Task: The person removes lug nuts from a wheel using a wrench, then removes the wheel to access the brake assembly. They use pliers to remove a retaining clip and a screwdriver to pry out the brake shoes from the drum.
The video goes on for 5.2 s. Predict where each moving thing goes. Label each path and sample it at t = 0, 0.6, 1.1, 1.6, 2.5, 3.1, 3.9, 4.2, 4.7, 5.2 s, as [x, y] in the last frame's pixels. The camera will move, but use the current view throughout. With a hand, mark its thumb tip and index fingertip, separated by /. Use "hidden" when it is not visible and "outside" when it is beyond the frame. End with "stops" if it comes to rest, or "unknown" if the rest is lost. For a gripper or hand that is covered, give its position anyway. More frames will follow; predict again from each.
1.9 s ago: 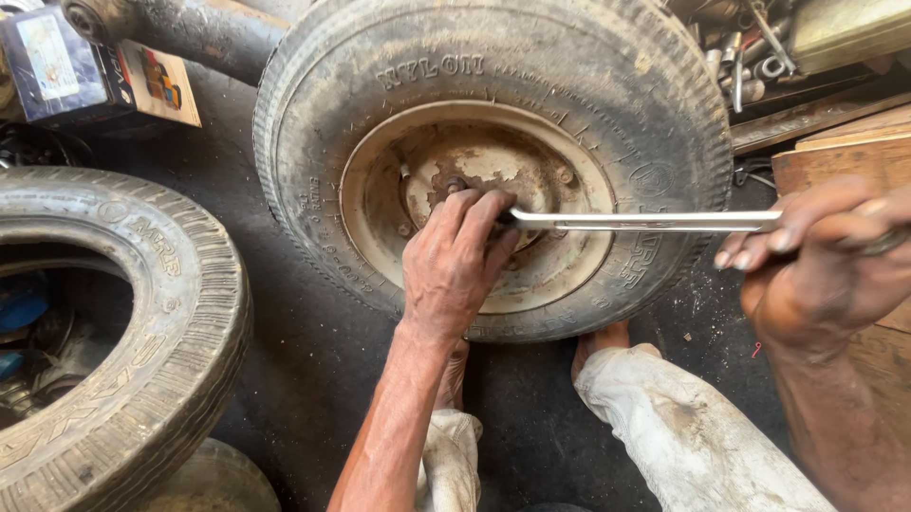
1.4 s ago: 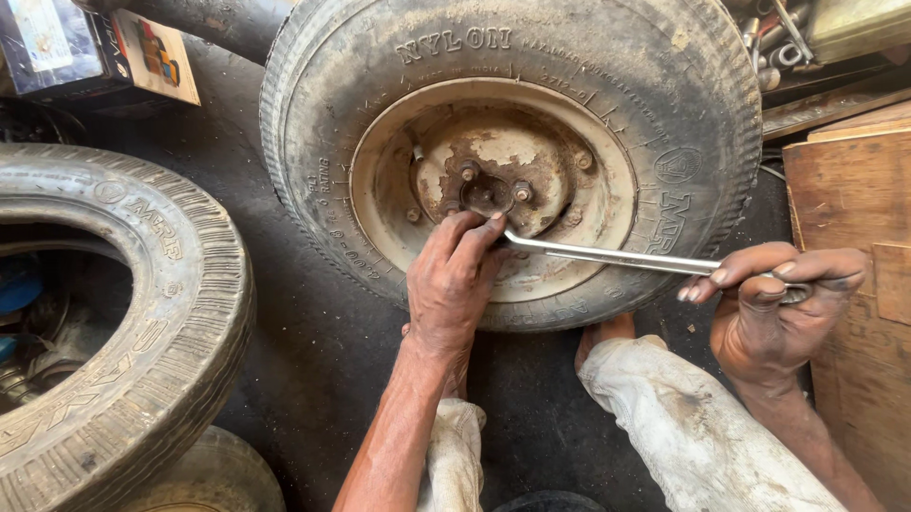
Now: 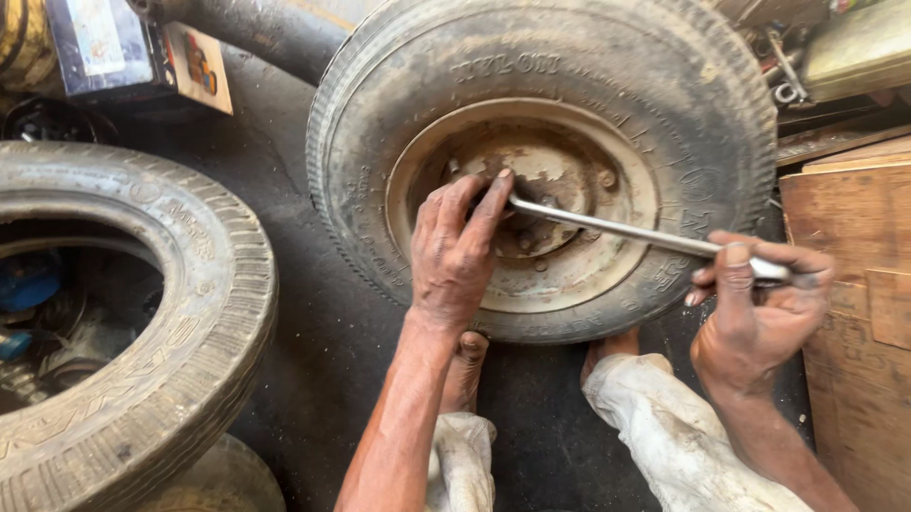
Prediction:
long ring wrench: [648, 236] [632, 230] [621, 126] [551, 200] [452, 306] [644, 201] [614, 251] [520, 164] [468, 209] [750, 293]
left hand: [487, 209]/[505, 173] [490, 209]/[488, 179] [494, 212]/[479, 190] [485, 224]/[453, 202] [547, 337]/[536, 299] [482, 284]/[451, 249] [464, 249]/[464, 229] [475, 251]/[447, 233] [490, 263]/[451, 229] [471, 237]/[453, 253]
right hand: [736, 252]/[763, 253] outside/[866, 258] outside unknown

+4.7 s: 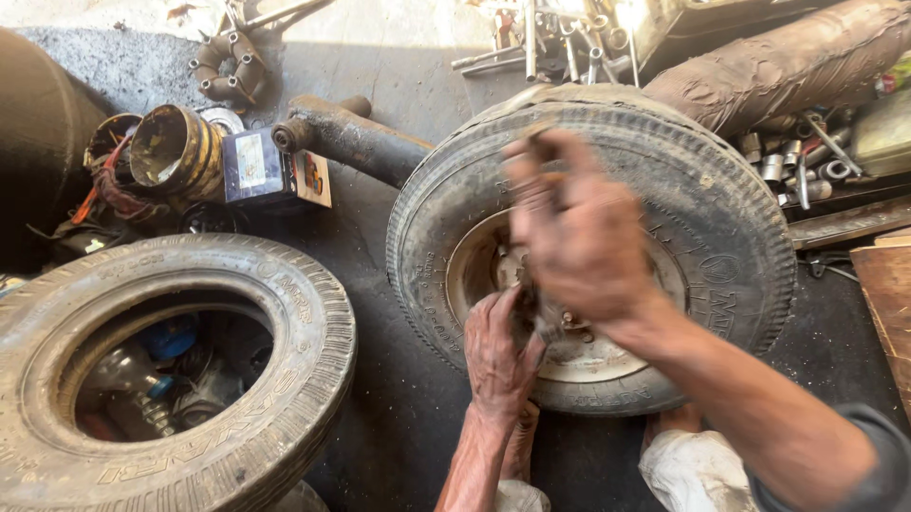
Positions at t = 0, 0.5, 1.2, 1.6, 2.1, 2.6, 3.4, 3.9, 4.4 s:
long ring wrench: [530, 277] [813, 366] [741, 424] [721, 414] stops
lug nut: [591, 289] [591, 289] [591, 289] [591, 289] [566, 291] [579, 287] [578, 279] [578, 281] [568, 285]
left hand: [549, 325]/[515, 294] [532, 301]/[516, 315] [541, 293]/[520, 301] [552, 305]/[527, 300] [535, 291]/[517, 289] [557, 396]/[536, 400] [551, 412]/[533, 407] [546, 410]/[533, 412] [553, 407]/[541, 407]
right hand: [523, 177]/[519, 165] [896, 261]/[863, 252] [731, 350]/[747, 354] [645, 331]/[652, 312] [599, 295]/[580, 285] [603, 298]/[584, 284] [610, 299]/[584, 280] [606, 292]/[587, 279] [600, 296]/[578, 281]

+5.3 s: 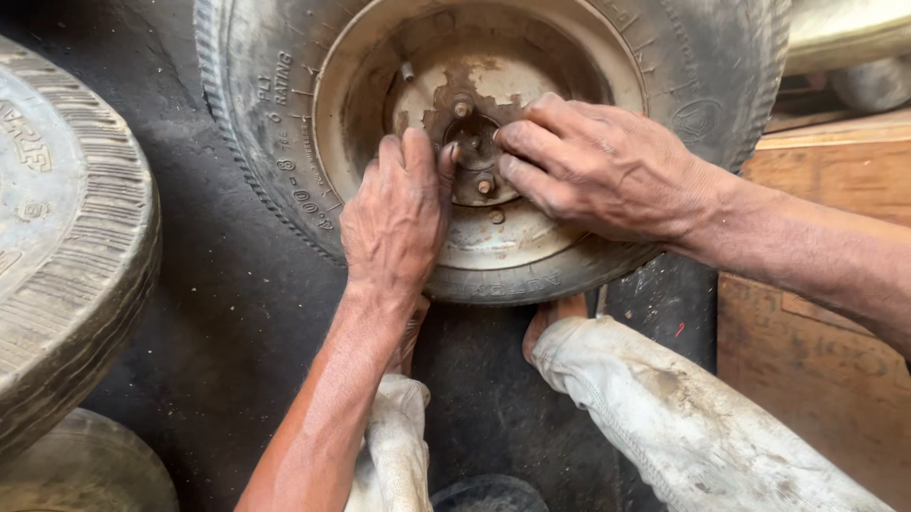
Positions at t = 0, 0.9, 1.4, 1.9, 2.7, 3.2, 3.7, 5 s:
lug nut: [508, 144] [506, 142] [516, 129] [510, 150] [516, 136] [647, 128] [801, 119] [788, 118]
lug nut: [434, 154] [433, 150] [435, 157] [435, 160] [437, 156] [445, 200] hidden hidden
left hand: [456, 154]/[421, 158] [452, 144]/[420, 158] [455, 156]/[420, 147] [451, 155]/[421, 163] [449, 156]/[419, 167] [465, 197]/[448, 186] [500, 188]/[473, 191] [494, 195]/[460, 206]
right hand: [536, 167]/[507, 144] [541, 162]/[505, 138] [532, 152]/[513, 131] [538, 172]/[506, 148] [537, 161]/[507, 141] [664, 143]/[678, 139] [782, 59]/[796, 77] [743, 75]/[776, 71]

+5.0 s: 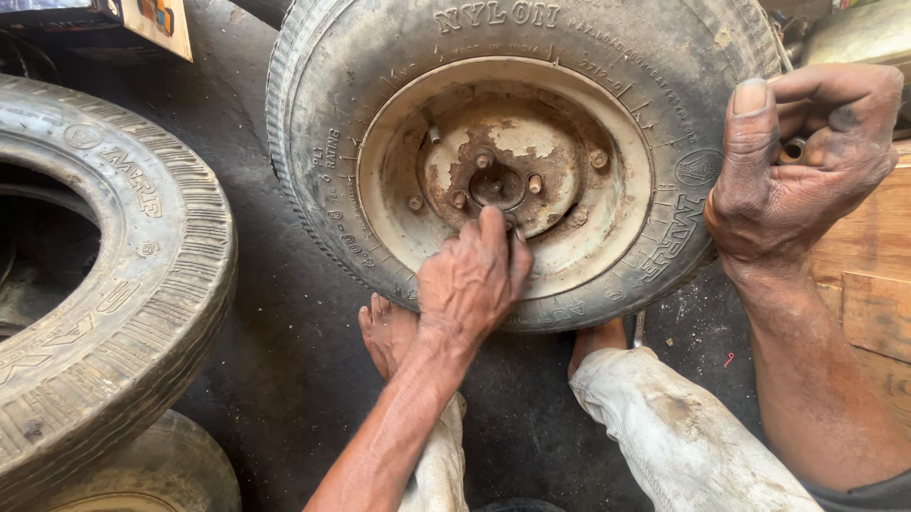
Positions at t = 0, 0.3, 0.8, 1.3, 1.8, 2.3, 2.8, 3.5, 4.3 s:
lug nut: [508, 223] [508, 222] [508, 222] [507, 221] [504, 229] [499, 234] [500, 224] [424, 234] hidden
left hand: [520, 228]/[490, 238] [524, 241]/[489, 240] [532, 245]/[489, 240] [533, 246]/[484, 234] [525, 237]/[487, 225] [516, 242]/[491, 218] [522, 244]/[498, 216] [446, 222]/[445, 222] [495, 172]/[464, 159]
right hand: [744, 110]/[780, 102] [743, 112]/[780, 102] [740, 112]/[775, 103] [735, 108]/[771, 101] [677, 139]/[711, 122] [467, 177]/[478, 154] [496, 164]/[513, 128] [497, 177]/[465, 135] [761, 98]/[800, 73]

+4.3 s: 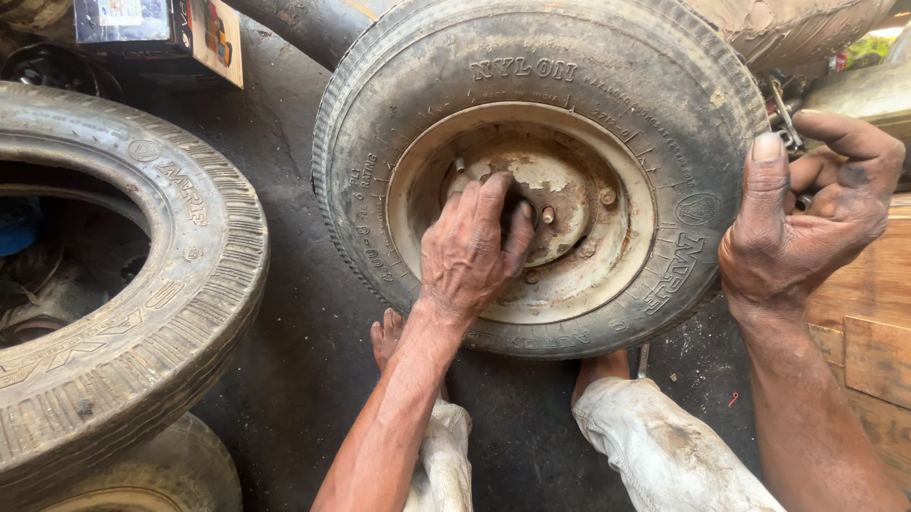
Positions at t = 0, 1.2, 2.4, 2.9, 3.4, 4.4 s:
left hand: [522, 203]/[494, 189] [516, 207]/[499, 184] [515, 204]/[497, 176] [515, 202]/[501, 184] [516, 205]/[504, 181] [518, 180]/[491, 209]

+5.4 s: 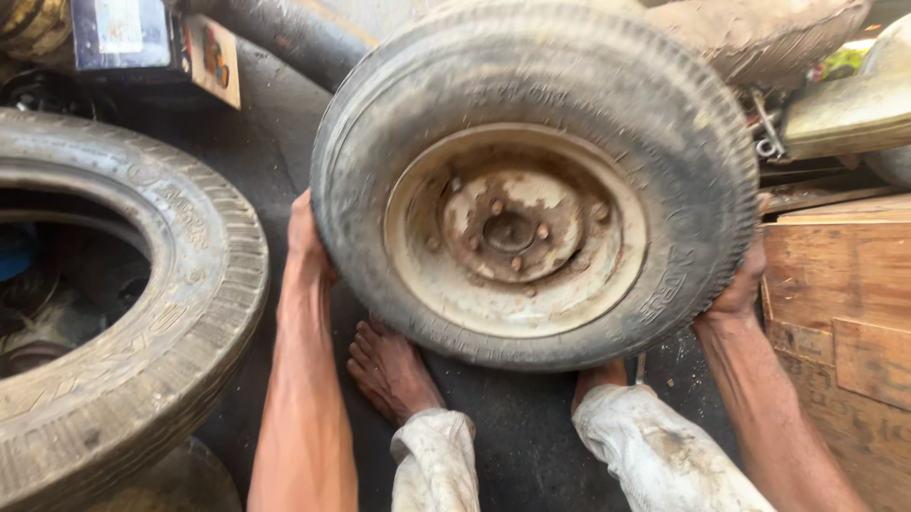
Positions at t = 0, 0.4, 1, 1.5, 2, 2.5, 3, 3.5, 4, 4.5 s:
wheel with tire and rusty rim: [530, 196] [519, 218] [706, 259] [837, 455] [821, 473] [791, 450] stops
brake drum on suspension arm: [292, 36] [292, 36] [292, 36] [292, 36] [292, 36] [292, 36] [519, 219] [473, 226] [475, 236] [523, 238]
left hand: [322, 176]/[353, 172] [309, 215]/[340, 210] [457, 181]/[487, 164] outside/[905, 298] [876, 270]/[838, 284] [750, 335]/[770, 315] [525, 191]/[547, 160] [398, 155]/[396, 144] [409, 155]/[419, 173] [459, 183]/[442, 195]
right hand: [762, 207]/[694, 185] [781, 227]/[710, 216] [714, 305]/[674, 291] [692, 419]/[669, 404] [693, 483]/[681, 476] [688, 321]/[659, 309] [605, 196]/[588, 187] [596, 252]/[592, 232] [548, 296]/[541, 285] [627, 257]/[572, 256]

